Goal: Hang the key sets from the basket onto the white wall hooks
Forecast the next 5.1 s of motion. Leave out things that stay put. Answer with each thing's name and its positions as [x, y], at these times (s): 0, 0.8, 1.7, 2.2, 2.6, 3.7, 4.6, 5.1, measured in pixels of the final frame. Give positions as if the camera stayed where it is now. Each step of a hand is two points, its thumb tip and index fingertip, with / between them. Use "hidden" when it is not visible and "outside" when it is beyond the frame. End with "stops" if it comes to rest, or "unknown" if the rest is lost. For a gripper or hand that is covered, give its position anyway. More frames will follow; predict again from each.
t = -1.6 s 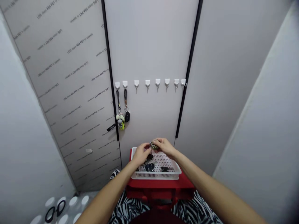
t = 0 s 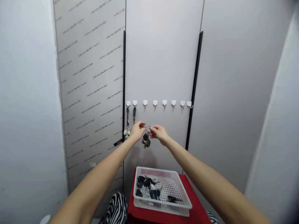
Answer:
key set with round gold charm: [147, 139] [145, 120] stops
small bunch of black-headed keys: hidden hidden hidden [159, 180] [160, 175] [155, 113] [155, 117] [155, 117]
left hand: [144, 130]/[146, 126] [144, 137]/[145, 132] [150, 186]/[152, 183] [153, 189]/[156, 185] [155, 193]/[158, 191] [154, 119]/[153, 112] [153, 163]/[155, 156] [152, 193]/[154, 189]
right hand: [150, 129]/[150, 131] [149, 118]/[148, 117] [159, 191]/[157, 195] [162, 174]/[162, 179] [163, 169]/[163, 173] [157, 108]/[157, 109] [159, 143]/[157, 144] [158, 193]/[162, 196]

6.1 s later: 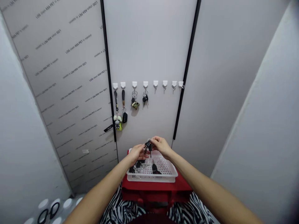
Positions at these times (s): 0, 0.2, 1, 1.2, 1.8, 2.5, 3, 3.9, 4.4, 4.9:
black keys with silver clip: [148, 146] [148, 143] [151, 130] [155, 113] [155, 103] stops
bunch of black-headed keys: hidden hidden hidden hidden hidden hidden [146, 151] [150, 139] [162, 103] [163, 94]
left hand: [146, 145]/[148, 148] [146, 144]/[148, 146] [149, 121]/[150, 118] [150, 117]/[150, 113] [148, 118]/[149, 115] [142, 167]/[143, 164] [145, 153]/[146, 148] [145, 131]/[143, 130] [156, 122]/[156, 120] [154, 115]/[155, 114]
right hand: [150, 139]/[151, 142] [151, 137]/[151, 140] [152, 122]/[151, 124] [156, 106]/[155, 108] [158, 97]/[155, 99] [147, 166]/[145, 166] [147, 155]/[144, 153] [152, 138]/[152, 141] [166, 98]/[165, 101] [166, 89]/[165, 91]

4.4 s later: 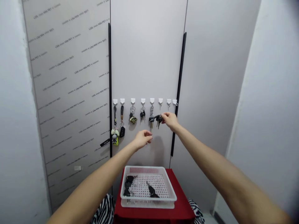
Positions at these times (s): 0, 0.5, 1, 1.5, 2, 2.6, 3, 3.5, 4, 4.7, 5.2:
bunch of black-headed keys: [158, 119] [159, 110] stops
pair of black-headed keys: [129, 180] [129, 180] [133, 171] [137, 164] [146, 154] [167, 114] [168, 111] stops
black-headed keys on a ring: [152, 192] [152, 192] [152, 192] [152, 192] [152, 192] [152, 192] [152, 192] [152, 192] [157, 193] [160, 153] [165, 146]
left hand: [152, 138]/[152, 136] [150, 130]/[151, 129] [133, 186]/[134, 182] [141, 158]/[141, 156] [144, 143]/[143, 142] [168, 120]/[168, 114] [171, 124]/[170, 119] [149, 194]/[152, 188] [153, 198]/[154, 202] [159, 148]/[158, 151] [161, 139]/[161, 140]
right hand: [161, 115]/[160, 117] [162, 106]/[161, 108] [142, 176]/[139, 175] [142, 171]/[140, 166] [148, 153]/[148, 156] [169, 110]/[169, 111] [171, 107]/[171, 107] [163, 187]/[158, 181] [160, 199]/[160, 198] [160, 152]/[158, 149] [166, 141]/[162, 141]

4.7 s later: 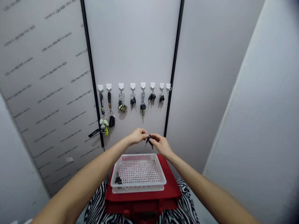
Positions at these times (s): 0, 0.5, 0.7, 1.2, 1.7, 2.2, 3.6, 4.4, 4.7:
plush keychain with neon tag and strap: [104, 125] [104, 125] [104, 125] [104, 125] [104, 125] [104, 125] [96, 101] [133, 170] [133, 170]
black car key fob with strap: [112, 119] [112, 119] [112, 119] [112, 119] [112, 119] [112, 119] [101, 96] [147, 176] [147, 176]
key set with round gold charm: [122, 106] [122, 106] [122, 106] [122, 106] [122, 106] [122, 106] [121, 88] [152, 164] [152, 164]
black-headed keys on a ring: [149, 141] [155, 133] [158, 120] [171, 92] [167, 98] stops
left hand: [148, 136]/[148, 139] [151, 127]/[151, 128] [150, 128]/[150, 127] [150, 117]/[151, 116] [147, 117]/[148, 117] [128, 111]/[116, 98] [99, 77]/[98, 78] [131, 129]/[131, 125] [133, 103]/[133, 102]
right hand: [149, 140]/[148, 137] [156, 128]/[152, 129] [162, 113]/[160, 115] [173, 87]/[172, 89] unknown

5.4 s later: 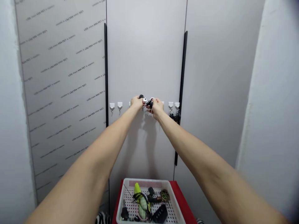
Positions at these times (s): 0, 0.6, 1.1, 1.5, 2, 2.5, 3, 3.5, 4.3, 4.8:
small bunch of black-headed keys: [145, 110] [146, 104] [147, 108] [154, 120] hidden hidden hidden hidden hidden hidden
black keys with silver clip: [150, 104] [157, 193] hidden hidden hidden hidden hidden hidden hidden hidden
bunch of black-headed keys: [162, 115] [162, 115] [162, 115] [162, 115] [162, 115] [166, 104] [163, 155] hidden hidden hidden
pair of black-headed keys: [171, 116] [171, 116] [173, 113] [160, 123] hidden hidden hidden hidden hidden hidden
black-headed keys on a ring: [178, 118] [178, 118] [178, 118] [178, 118] [178, 119] [177, 103] [170, 168] [160, 194] hidden hidden
right hand: [153, 101]/[150, 101] [154, 166]/[153, 167] [174, 112]/[173, 113] [164, 121]/[162, 123] [180, 117]/[181, 117] [180, 103]/[179, 104] [172, 166]/[170, 168] [164, 200]/[161, 196] [166, 147]/[163, 166] [162, 149]/[160, 169]

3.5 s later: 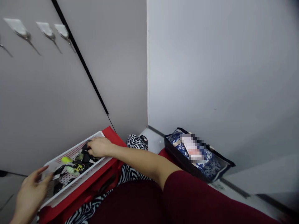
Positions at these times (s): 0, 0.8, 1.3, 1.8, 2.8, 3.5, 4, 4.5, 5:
plush keychain with neon tag and strap: [71, 167] [71, 167] [71, 167] [71, 167] [74, 168] [70, 151] [66, 138] [74, 161] [58, 154]
left hand: [47, 171]/[52, 167] outside outside outside/[11, 169] [53, 178]/[62, 167] unknown
right hand: [88, 151]/[88, 149] [26, 108]/[34, 136] [17, 113]/[24, 144] [23, 131]/[33, 155] [78, 149]/[78, 151] [83, 151]/[83, 150] [76, 147]/[76, 144] [36, 129]/[41, 140] outside/[5, 141]

